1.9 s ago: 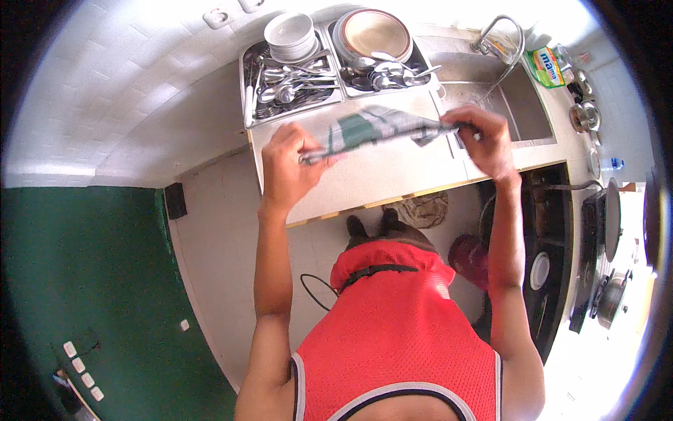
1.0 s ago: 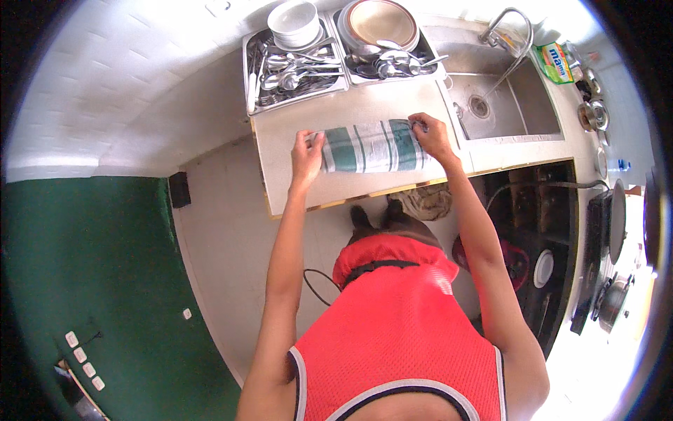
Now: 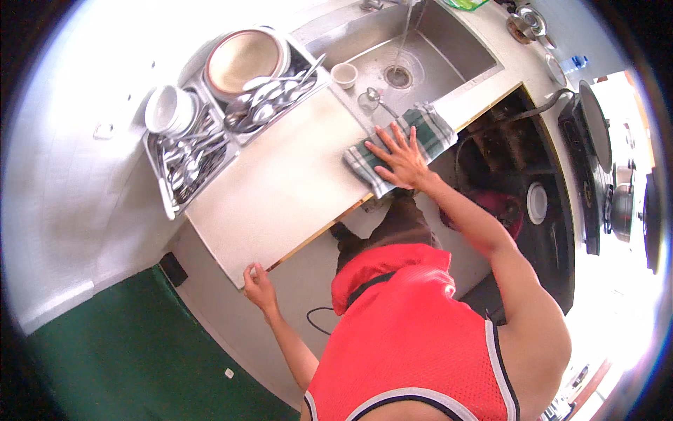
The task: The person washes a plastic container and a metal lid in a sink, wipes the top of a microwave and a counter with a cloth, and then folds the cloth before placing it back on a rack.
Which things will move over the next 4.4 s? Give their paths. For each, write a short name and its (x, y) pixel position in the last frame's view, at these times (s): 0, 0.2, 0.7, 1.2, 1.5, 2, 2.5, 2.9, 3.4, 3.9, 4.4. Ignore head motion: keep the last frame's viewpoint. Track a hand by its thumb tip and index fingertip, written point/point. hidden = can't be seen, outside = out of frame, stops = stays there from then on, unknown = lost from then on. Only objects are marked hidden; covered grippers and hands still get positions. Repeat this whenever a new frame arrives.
green and white plaid cloth: (400, 149) (443, 118) (499, 81) (499, 83) (497, 83) (496, 80) (454, 112) (364, 151) (245, 159) (348, 405) outside
left hand: (258, 263)/(253, 263) (278, 256)/(275, 258) (397, 164)/(386, 165) (377, 13)/(360, 26) (370, 10)/(355, 6) (398, 33)/(382, 13) (408, 209)/(388, 207) (406, 302)/(389, 309) (399, 385)/(394, 391) (381, 407)/(379, 408) (444, 407)/(447, 401)
right hand: (377, 169)/(367, 144) (426, 133)/(415, 111) (483, 83)/(479, 66) (483, 88)/(479, 69) (483, 89)/(480, 70) (482, 84)/(479, 66) (428, 142)/(430, 97) (347, 198)/(332, 155) (257, 237)/(245, 224) (325, 399)/(329, 399) outside

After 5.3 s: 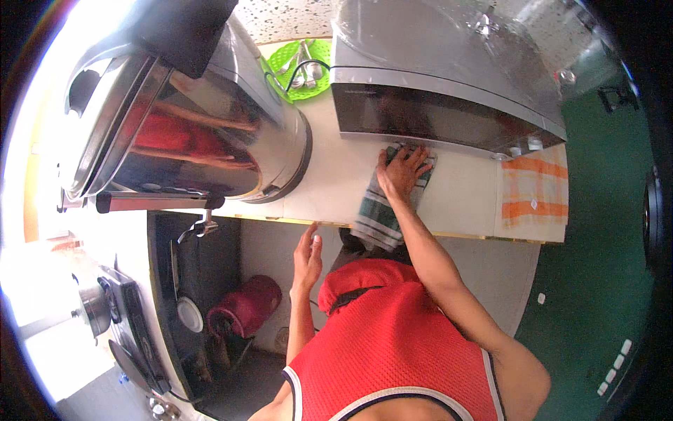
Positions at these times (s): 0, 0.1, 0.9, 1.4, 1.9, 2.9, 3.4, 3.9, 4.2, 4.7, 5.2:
green and white plaid cloth: (393, 198) (374, 195) (424, 209) (338, 210) (385, 200) (496, 103) (495, 102) (494, 102) (489, 100) (452, 72) (442, 42)
clear drink dispenser with chrome lid and tap: (405, 23) (405, 23) (405, 23) (405, 23) (405, 23) outside outside outside outside outside outside
left hand: (316, 237)/(313, 224) (319, 239)/(317, 229) (310, 227)/(316, 227) (287, 257)/(294, 252) (304, 211)/(310, 209) outside unknown
right hand: (383, 154)/(408, 146) (361, 154)/(388, 145) (394, 205)/(395, 181) (306, 210)/(307, 183) (385, 192)/(377, 183) (460, 80)/(477, 63) (459, 77)/(478, 68) (459, 83)/(479, 70) (457, 89)/(468, 72) (408, 26)/(416, 8) (391, 23)/(411, 1)

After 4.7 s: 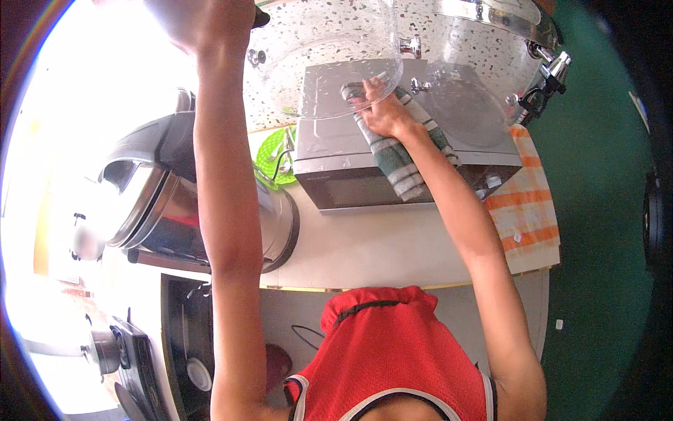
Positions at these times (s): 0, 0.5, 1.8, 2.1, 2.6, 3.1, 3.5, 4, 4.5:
green and white plaid cloth: (400, 139) (387, 113) (407, 173) (421, 174) (412, 177) (354, 173) (356, 256) (435, 269) (462, 265)
clear drink dispenser with chrome lid and tap: (326, 44) (307, 51) (341, 66) (345, 70) (346, 67) (337, 48) (341, 63) (344, 68) (339, 58)
right hand: (354, 108)/(360, 88) (340, 108)/(357, 81) (427, 200)/(401, 174) (440, 201)/(417, 170) (436, 208)/(412, 176) (359, 200)/(336, 165) (378, 243)/(345, 231) (457, 278)/(444, 255) (480, 278)/(480, 261)

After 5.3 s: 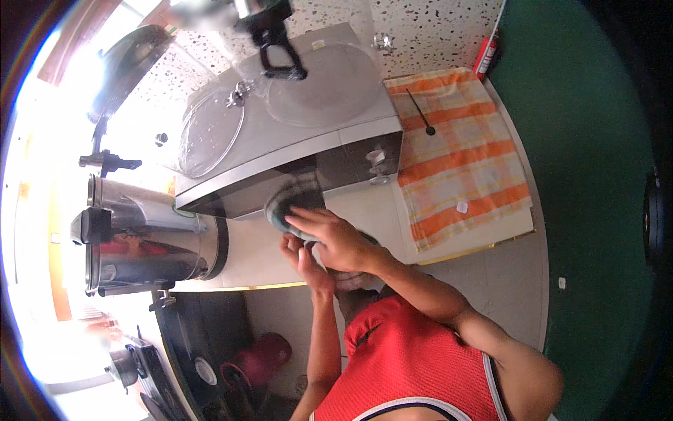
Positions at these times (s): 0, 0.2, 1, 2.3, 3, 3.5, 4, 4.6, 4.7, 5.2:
green and white plaid cloth: (313, 221) (381, 244) (406, 199) (284, 248) (257, 269) (217, 406) outside outside outside outside
left hand: (297, 251)/(294, 229) (330, 274)/(325, 249) (347, 277)/(351, 268) (274, 393)/(274, 383) (261, 401)/(262, 393) (235, 419)/(245, 416) outside outside outside outside
right hand: (314, 244)/(292, 215) (406, 236)/(372, 208) (421, 196)/(410, 167) (258, 248)/(264, 214) (249, 268)/(236, 254) (212, 398)/(209, 399) outside outside outside outside

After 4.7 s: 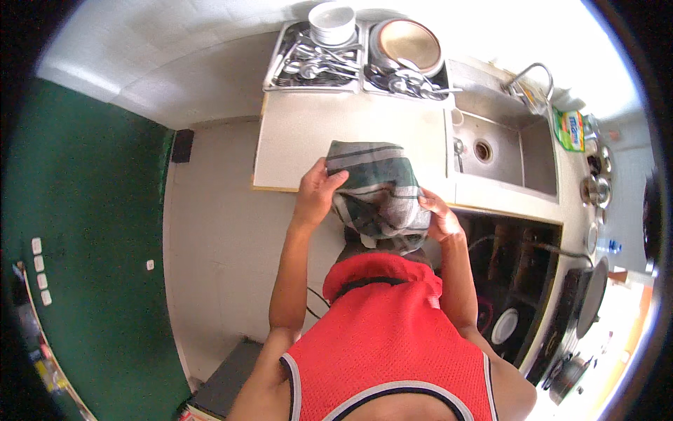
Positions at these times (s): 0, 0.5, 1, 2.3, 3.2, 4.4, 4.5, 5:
green and white plaid cloth: (377, 196) (363, 153) (363, 156) (343, 142) (360, 145) (340, 151) stops
left hand: (348, 171)/(348, 162) (332, 159)/(303, 147) (328, 187)/(318, 185) (351, 221)/(347, 202) (339, 175)/(311, 155) (357, 256)/(343, 246) (336, 266)/(324, 258) (238, 341)/(231, 339)
right hand: (424, 196)/(405, 181) (415, 166)/(429, 153) (413, 179)/(420, 179) (411, 55)/(401, 54) (415, 181)/(415, 154) (391, 227)/(386, 212) (381, 231)/(374, 220) (250, 300)/(242, 291)

